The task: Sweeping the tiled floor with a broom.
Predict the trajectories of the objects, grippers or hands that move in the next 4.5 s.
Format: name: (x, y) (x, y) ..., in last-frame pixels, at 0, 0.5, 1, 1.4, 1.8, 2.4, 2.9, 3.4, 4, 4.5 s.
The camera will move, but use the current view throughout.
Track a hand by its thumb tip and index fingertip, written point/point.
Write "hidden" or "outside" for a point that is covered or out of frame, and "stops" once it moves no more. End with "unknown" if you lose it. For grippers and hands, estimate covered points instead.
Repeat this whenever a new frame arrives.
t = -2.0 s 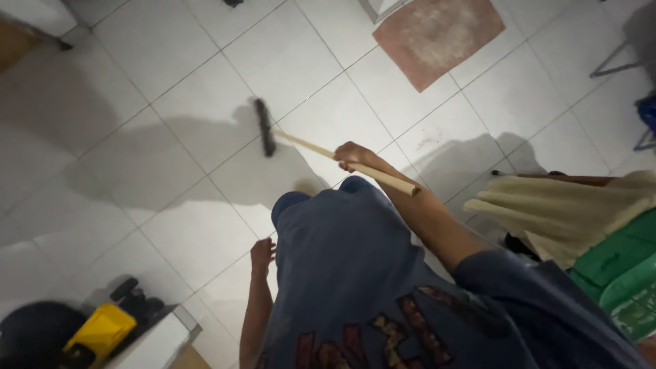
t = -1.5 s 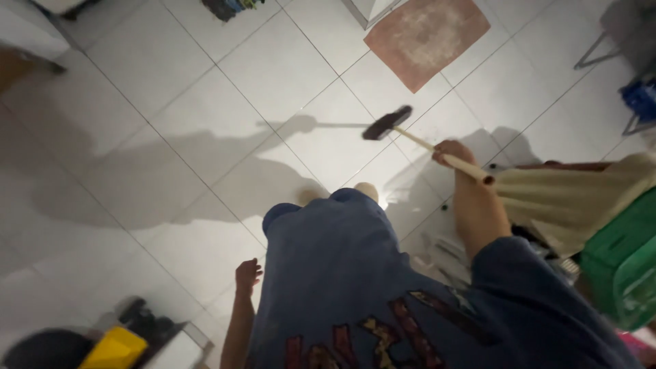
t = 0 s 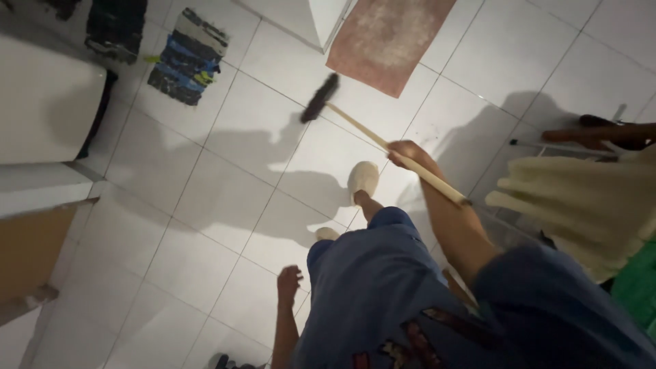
broom with pale handle and dark bristles: (374, 137) (469, 177) (494, 144) (460, 124) (453, 99) (363, 227) (371, 213) (410, 184) (467, 124) (433, 190)
left hand: (297, 262)/(300, 262) (310, 212)/(308, 214) (321, 169)/(323, 174) (317, 138)/(315, 146) (312, 64)/(310, 72) (322, 50)/(313, 57) (333, 24)/(328, 30) (278, 65)/(270, 75) (299, 65)/(296, 73) (309, 65)/(303, 74)
right hand: (388, 150)/(386, 152) (482, 187)/(480, 196) (500, 147)/(493, 155) (461, 140)/(465, 142) (446, 120)/(444, 126) (354, 241)/(345, 248) (367, 223)/(361, 227) (404, 191)/(399, 192) (464, 131)/(458, 133) (429, 206)/(423, 206)

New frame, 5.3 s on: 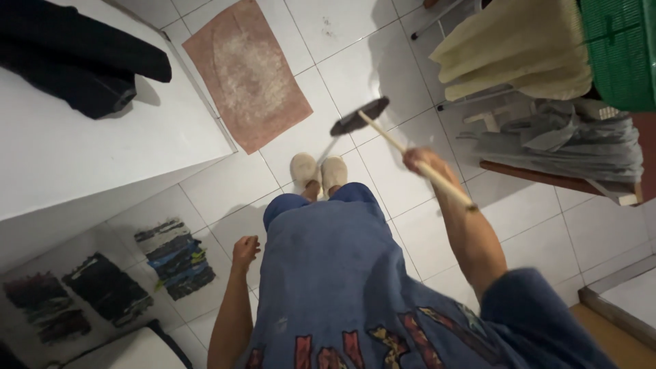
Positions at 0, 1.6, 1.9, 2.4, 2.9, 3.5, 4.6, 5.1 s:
broom with pale handle and dark bristles: (402, 150) (379, 125) (394, 140) (455, 217) (490, 134) (438, 43) (479, 108) (439, 71)
left hand: (259, 230)/(260, 234) (236, 230)/(239, 234) (244, 216)/(246, 224) (254, 161)/(254, 166) (286, 146)/(287, 151) (306, 159)/(305, 168) (321, 147)/(315, 154) (288, 59)/(285, 69)
right hand: (405, 161)/(406, 166) (383, 137)/(380, 136) (402, 161)/(400, 162) (452, 224)/(449, 224) (491, 144)/(489, 150) (447, 65)/(447, 70) (489, 128)/(487, 131) (460, 128)/(464, 132)

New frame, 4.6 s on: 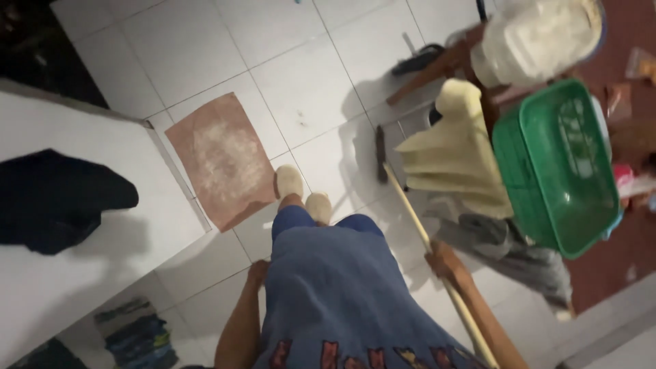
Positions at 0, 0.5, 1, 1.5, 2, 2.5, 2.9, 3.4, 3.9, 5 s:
broom with pale handle and dark bristles: (420, 230) (381, 200) (340, 168) (390, 215) (371, 202) (316, 148) (353, 183) (339, 188) (292, 125) (387, 194)
left hand: (279, 258)/(273, 263) (245, 191)/(244, 195) (225, 216)/(228, 230) (225, 195)/(225, 203) (223, 193)/(225, 200) (223, 202)/(225, 208) (223, 197)/(225, 202) (221, 196)/(223, 200) (199, 221)/(200, 227) (209, 194)/(210, 199)
right hand: (429, 250)/(429, 252) (400, 257)/(404, 260) (346, 188)/(350, 185) (410, 226)/(414, 233) (375, 210)/(372, 217) (323, 159)/(324, 161) (362, 198)/(362, 199) (342, 197)/(341, 203) (302, 142)/(303, 143) (384, 204)/(383, 210)

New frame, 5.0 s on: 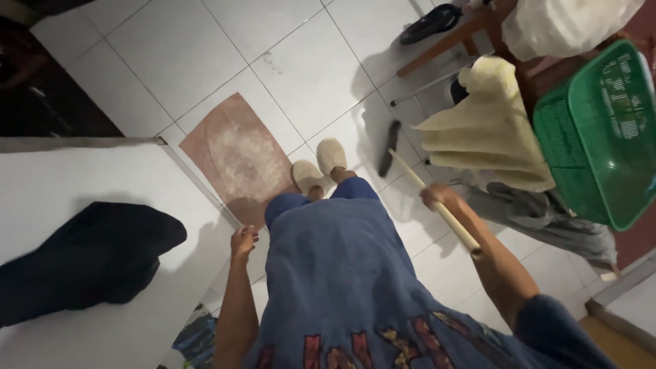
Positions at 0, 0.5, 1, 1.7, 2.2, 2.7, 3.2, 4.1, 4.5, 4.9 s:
broom with pale handle and dark bristles: (420, 184) (397, 118) (423, 94) (406, 90) (418, 47) (317, 57) (372, 56) (284, 38) (336, 44) (323, 73)
left hand: (255, 219)/(255, 221) (278, 210)/(280, 214) (277, 199)/(280, 203) (297, 184)/(300, 188) (276, 181)/(280, 186) (236, 168)/(240, 173) (201, 113)/(205, 119) (201, 142)/(206, 149) (202, 136)/(207, 142) (198, 140)/(204, 147)
right hand: (418, 194)/(419, 200) (405, 129)/(402, 133) (414, 116)/(414, 119) (406, 104)/(410, 109) (415, 55)/(418, 54) (315, 80)/(320, 84) (376, 69)/(377, 74) (292, 42)/(294, 47) (355, 56)/(346, 58) (325, 81)/(326, 84)

